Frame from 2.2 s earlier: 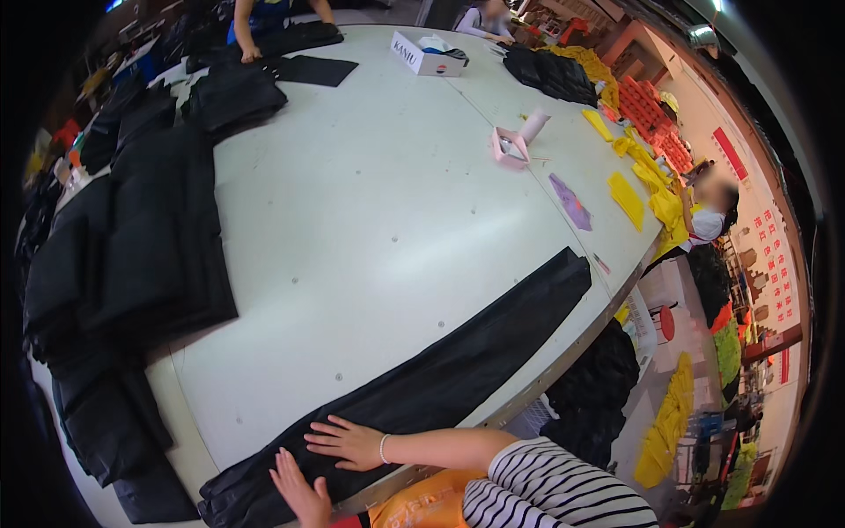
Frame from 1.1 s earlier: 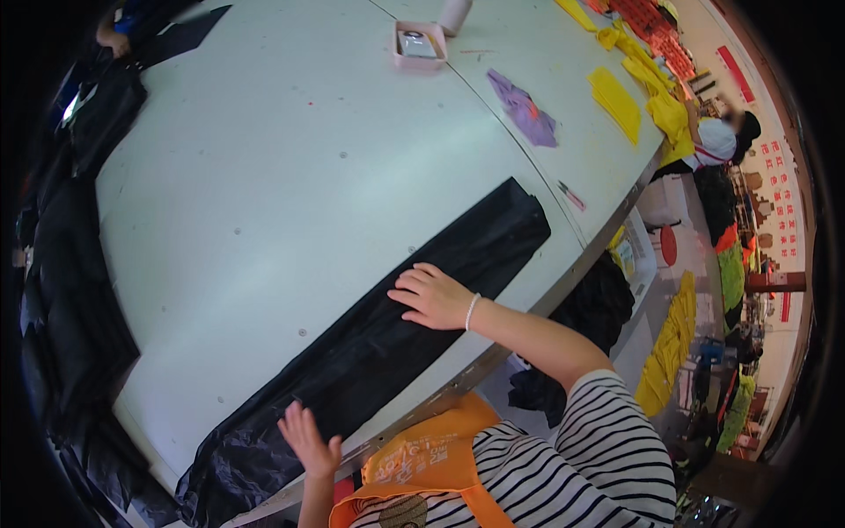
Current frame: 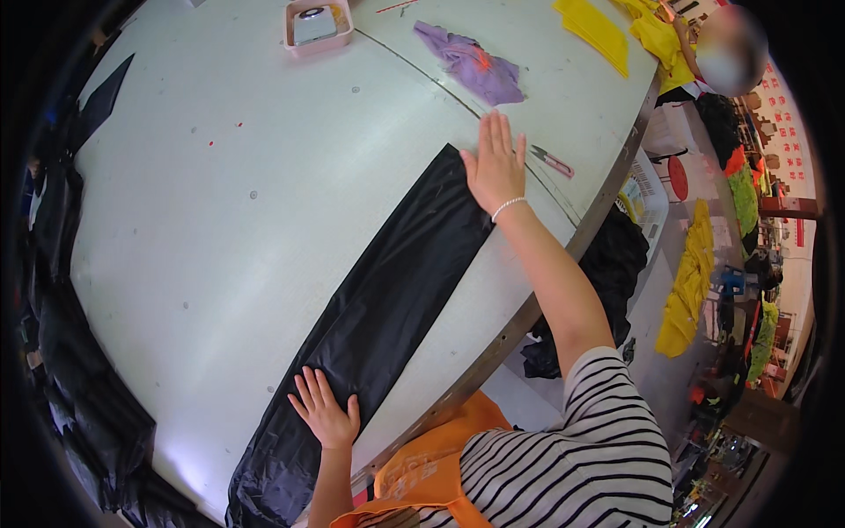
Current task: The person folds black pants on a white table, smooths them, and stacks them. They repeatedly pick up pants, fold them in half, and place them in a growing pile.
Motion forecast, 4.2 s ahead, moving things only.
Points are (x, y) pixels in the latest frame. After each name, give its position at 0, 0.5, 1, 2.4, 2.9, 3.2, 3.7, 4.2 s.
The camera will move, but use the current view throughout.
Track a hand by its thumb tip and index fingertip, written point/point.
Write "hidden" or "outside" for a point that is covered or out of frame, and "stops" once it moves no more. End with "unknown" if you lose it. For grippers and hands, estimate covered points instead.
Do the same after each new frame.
black pants: (367, 317) (370, 316) (369, 315) (352, 353) (291, 423) (267, 488) (253, 491) (269, 468)
purple cloth: (471, 65) (453, 58) (438, 189) (458, 99) stops
left hand: (350, 398)/(314, 372) (347, 401)/(312, 375) (441, 288)/(417, 247) (324, 430)/(289, 413) (315, 403)/(277, 390) (232, 462)/(243, 426) (223, 526)/(229, 518) (234, 515)/(237, 510)
right hand: (456, 155)/(480, 123) (477, 93)/(483, 63) (438, 228)/(440, 203) (445, 305)/(468, 269) (414, 234)/(411, 223) (209, 516)/(204, 511) (301, 514)/(290, 513) (320, 428)/(312, 412)

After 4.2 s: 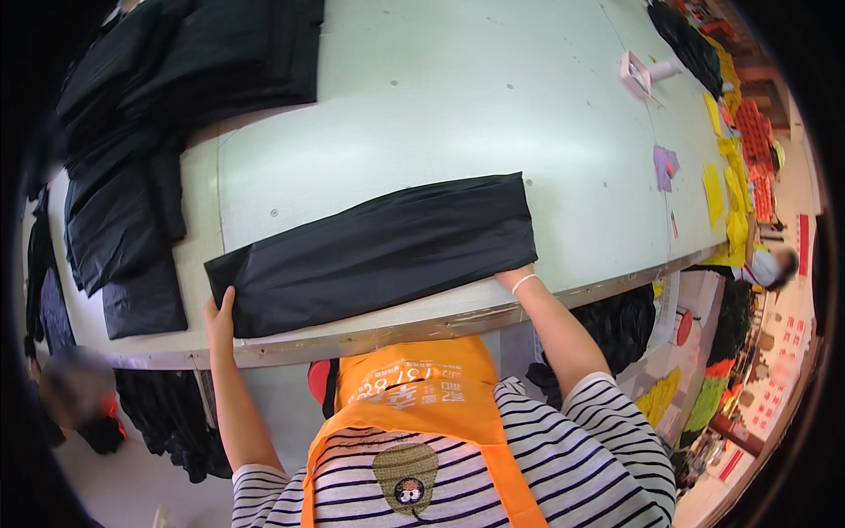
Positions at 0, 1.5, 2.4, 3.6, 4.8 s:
black pants: (383, 255) (411, 239) (368, 261) (354, 238) (372, 224)
left hand: (229, 288)/(231, 288) (494, 182)/(485, 181) (275, 258)/(244, 245) (393, 292)/(402, 289) (322, 260)/(314, 238)
right hand: (485, 253)/(486, 236) (514, 266)/(524, 265) (483, 190)/(483, 166) (419, 212)/(436, 210) (438, 198)/(434, 186)

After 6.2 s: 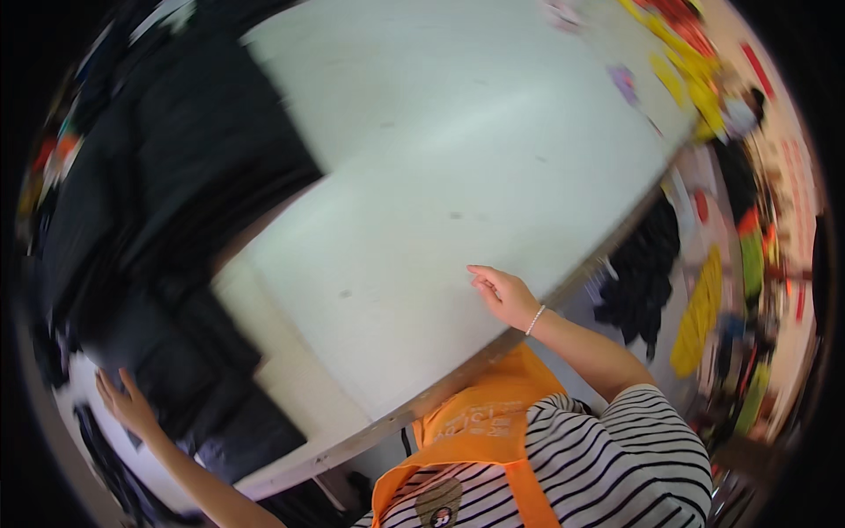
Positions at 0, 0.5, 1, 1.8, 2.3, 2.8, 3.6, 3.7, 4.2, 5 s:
black pants: hidden hidden (642, 256) (715, 239) (590, 276) (529, 280) (478, 261) (476, 262) (537, 228) (501, 250)
pink thread snips: (655, 127) (655, 127) (655, 127) (655, 127) (655, 127) (655, 127) (655, 127) (655, 127) (655, 127) (673, 118)
left hand: (123, 366)/(104, 361) (571, 257)/(573, 233) (628, 224)/(633, 203) (692, 239)/(692, 202) (672, 295)/(653, 314) (514, 268)/(439, 330) (329, 347)/(308, 353) (344, 361)/(317, 375) (505, 271)/(480, 252) (455, 265)/(444, 267)
right hand: (482, 288)/(472, 270) (619, 285)/(616, 280) (637, 256)/(640, 248) (717, 234)/(713, 231) (606, 272)/(605, 251) (581, 293)/(573, 282) (564, 185)/(551, 154) (567, 185)/(553, 155) (580, 181)/(573, 170) (655, 123)/(658, 124)

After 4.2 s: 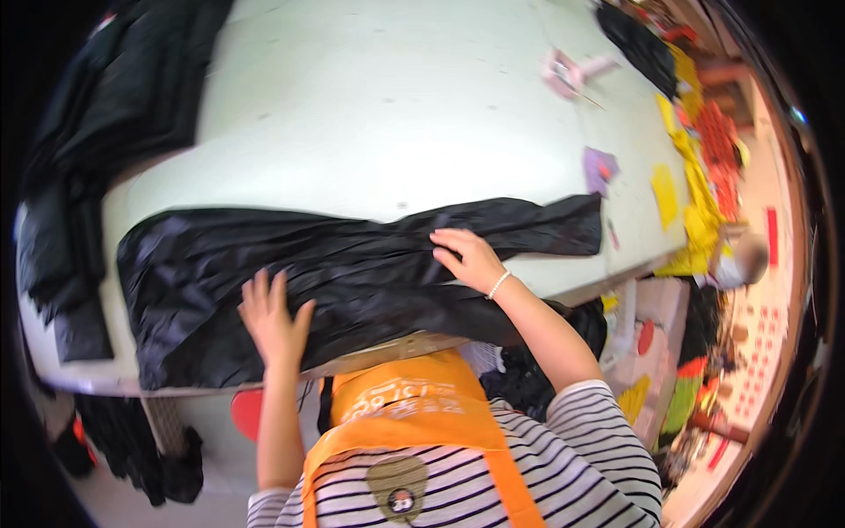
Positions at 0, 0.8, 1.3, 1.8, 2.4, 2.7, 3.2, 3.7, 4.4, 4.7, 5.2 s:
black pants: (350, 277) (301, 283) (240, 291) (199, 298) (188, 288) (188, 290) (187, 292) (200, 291) (181, 318) (191, 300) (165, 303)
pink thread snips: (613, 234) (644, 234) (246, 224) (186, 215) (178, 236) (174, 239) (172, 239) (189, 199) (149, 281) (120, 240) (108, 236)
left hand: (304, 306)/(279, 274) (246, 275)/(245, 273) (185, 240)/(197, 249) (179, 239)/(196, 253) (172, 233)/(189, 245) (172, 233)/(191, 245) (172, 230)/(191, 242) (137, 336)/(129, 328) (128, 340)/(115, 330) (132, 246)/(130, 243) (119, 250)/(121, 236)
right hand: (444, 248)/(443, 232) (622, 231)/(625, 234) (259, 223)/(260, 217) (197, 226)/(202, 228) (189, 244)/(197, 230) (186, 244)/(193, 230) (188, 243)/(192, 230) (208, 205)/(205, 189) (160, 286)/(159, 274) (138, 240)/(141, 221) (123, 235)/(125, 226)

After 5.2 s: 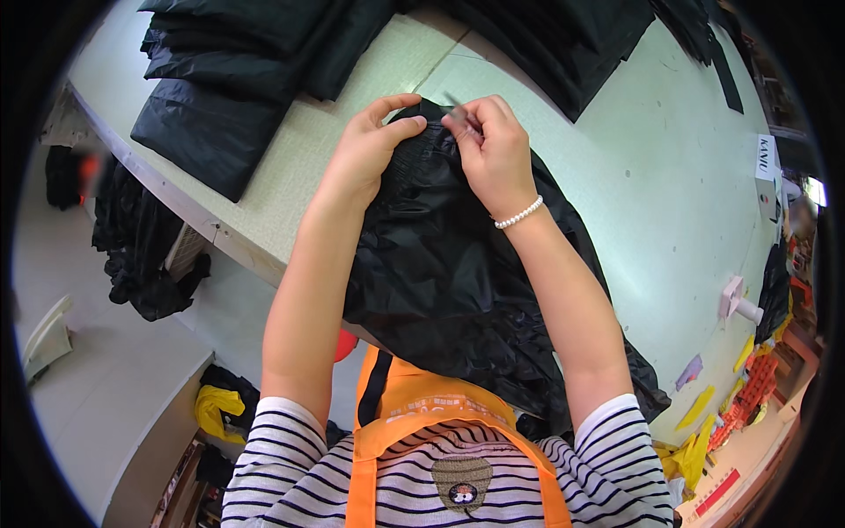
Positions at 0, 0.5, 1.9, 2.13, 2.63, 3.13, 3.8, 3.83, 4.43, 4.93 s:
black pants: (456, 264) (463, 264) (442, 289) (475, 264) (475, 296) (492, 255) (490, 276) (488, 275) (474, 275) (471, 280)
pink thread snips: (463, 116) (483, 160) (516, 148) (435, 311) (510, 244) (523, 290) (429, 208) (424, 207) (396, 207) (362, 206)
left hand: (420, 124)/(421, 103) (420, 123)/(416, 100) (366, 133)/(336, 84) (280, 247)/(273, 211) (316, 224)/(313, 234) (284, 163)/(294, 144) (365, 202)/(358, 180) (366, 202)/(358, 182) (341, 198)/(338, 192) (332, 196)/(327, 191)
right hand: (451, 120)/(462, 113) (473, 168)/(489, 154) (497, 168)/(507, 156) (421, 319)/(428, 288) (470, 242)/(488, 219) (508, 294)/(508, 296) (411, 216)/(424, 200) (405, 214)/(418, 199) (394, 217)/(400, 200) (367, 215)/(379, 205)

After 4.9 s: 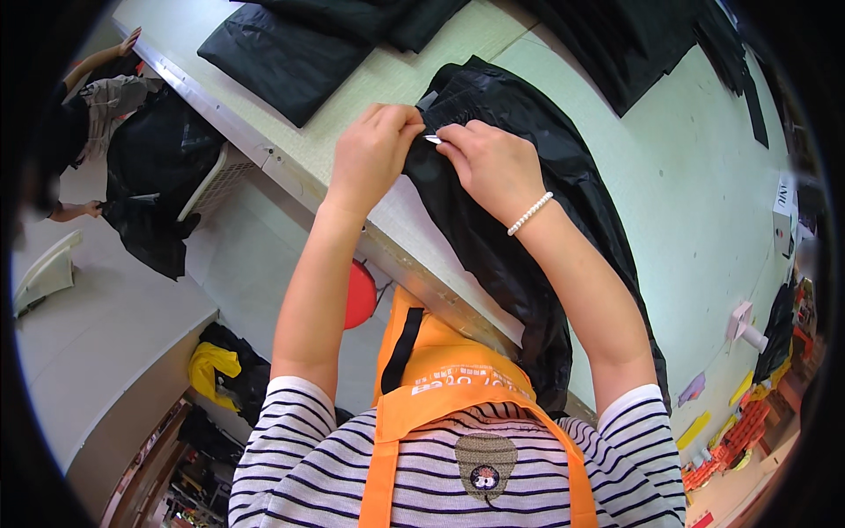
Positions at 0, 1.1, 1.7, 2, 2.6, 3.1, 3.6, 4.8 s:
black pants: (535, 218) (560, 242) (556, 251) (560, 254) (566, 251) (570, 249) stops
pink thread snips: (438, 140) (544, 287) (557, 308) (542, 309) (568, 307) (559, 288) (535, 306) (543, 297)
left hand: (412, 124)/(409, 118) (499, 262)/(500, 281) (511, 264)/(514, 278) (512, 264)/(513, 277) (512, 252)/(517, 261) (518, 255)/(521, 261) (514, 244)/(509, 265) (524, 248)/(521, 256)
right hand: (443, 148)/(453, 142) (528, 286)/(537, 273) (550, 311)/(566, 299) (537, 303)/(537, 289) (560, 314)/(574, 301) (549, 293)/(561, 286) (526, 313)/(546, 295) (532, 309)/(551, 290)

